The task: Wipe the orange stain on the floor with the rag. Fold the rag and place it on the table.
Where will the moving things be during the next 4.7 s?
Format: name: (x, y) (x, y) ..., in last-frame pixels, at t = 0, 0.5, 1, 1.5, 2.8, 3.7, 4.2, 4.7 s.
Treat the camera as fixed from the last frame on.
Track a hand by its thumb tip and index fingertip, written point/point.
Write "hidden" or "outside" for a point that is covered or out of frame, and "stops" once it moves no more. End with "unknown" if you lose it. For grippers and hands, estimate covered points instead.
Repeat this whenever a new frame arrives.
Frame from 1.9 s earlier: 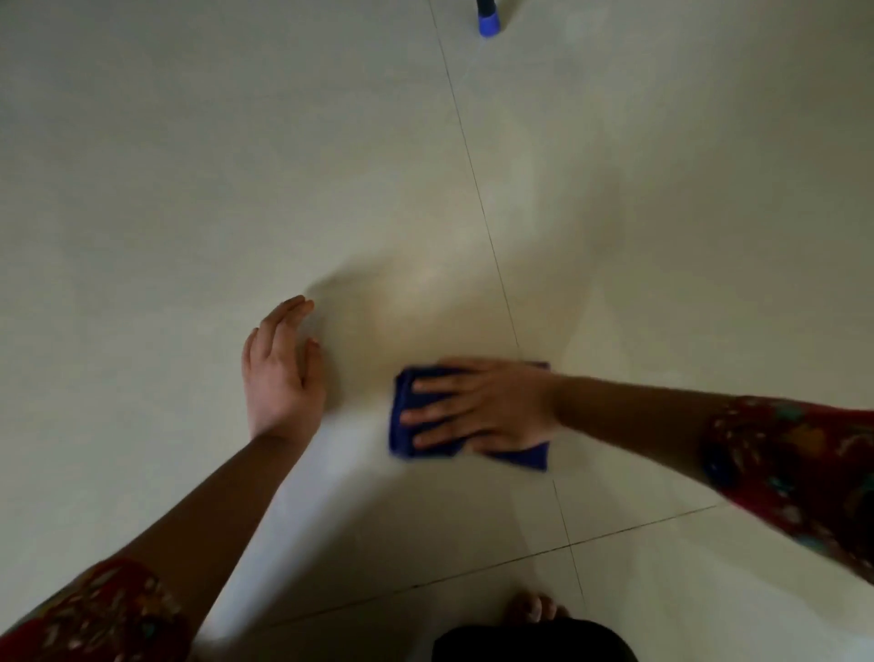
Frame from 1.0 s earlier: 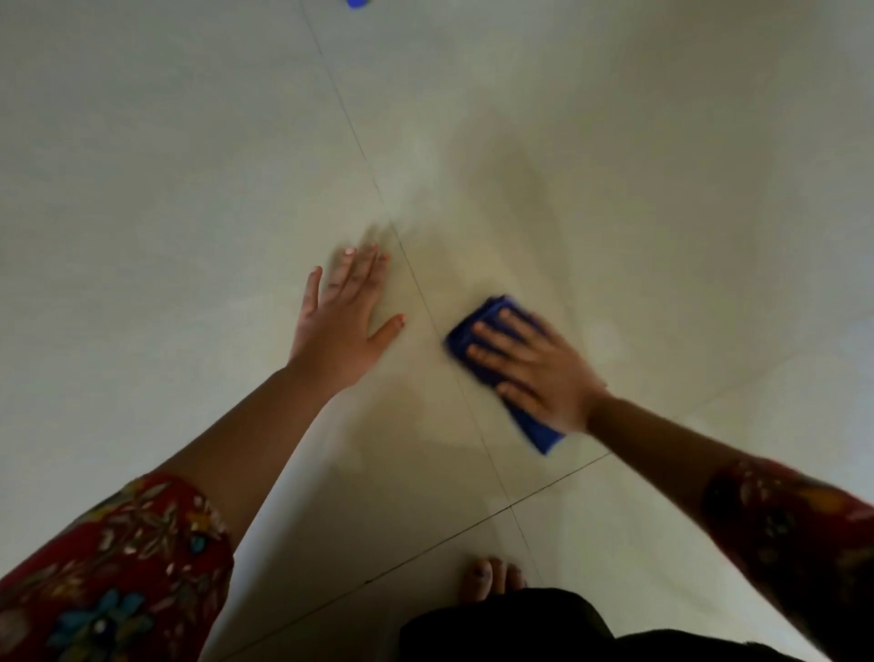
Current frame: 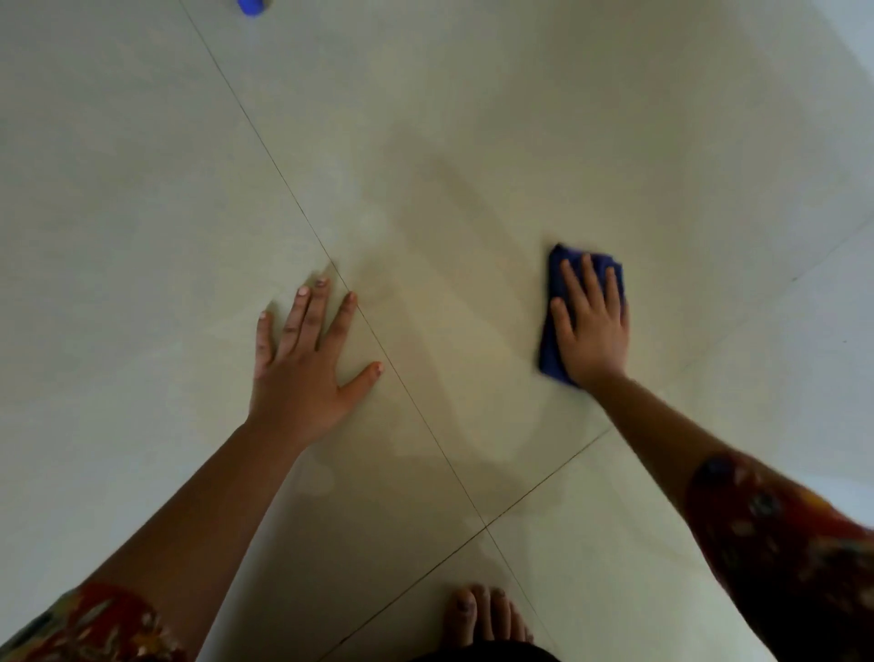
blue rag: (582, 314) (405, 260) (377, 419) (287, 427) (230, 555) (342, 370) outside outside
left hand: (378, 362)/(348, 291) (313, 350)/(285, 288) (214, 481)/(143, 415) (143, 564)/(56, 515) (102, 597)/(62, 518) (19, 592)/outside outside unknown
right hand: (556, 300)/(567, 266) (389, 266)/(364, 232) (368, 437)/(323, 415) (273, 446)/(225, 416) (196, 572)/(172, 516) (299, 367)/(315, 313) outside outside

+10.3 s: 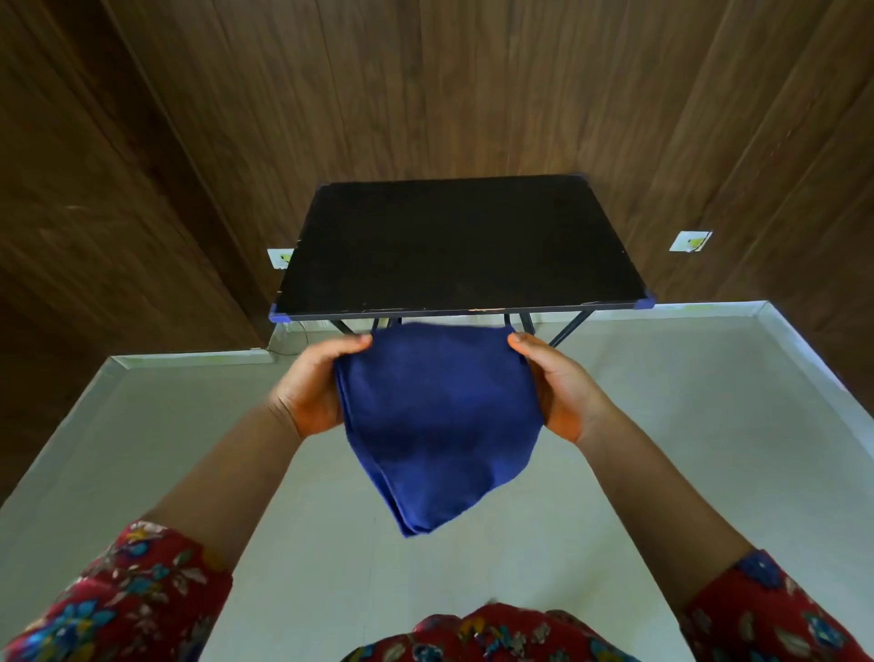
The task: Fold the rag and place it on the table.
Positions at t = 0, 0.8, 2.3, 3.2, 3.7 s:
blue rag: (438, 416) (432, 420) (413, 272) (421, 272) (420, 267)
left hand: (387, 350)/(403, 349) (381, 385)/(376, 375) (384, 261)/(416, 286) (403, 263)/(395, 253) (398, 271)/(405, 249)
right hand: (508, 342)/(496, 344) (493, 393)/(488, 388) (411, 282)/(405, 271) (434, 262)/(436, 243) (438, 268)/(436, 249)

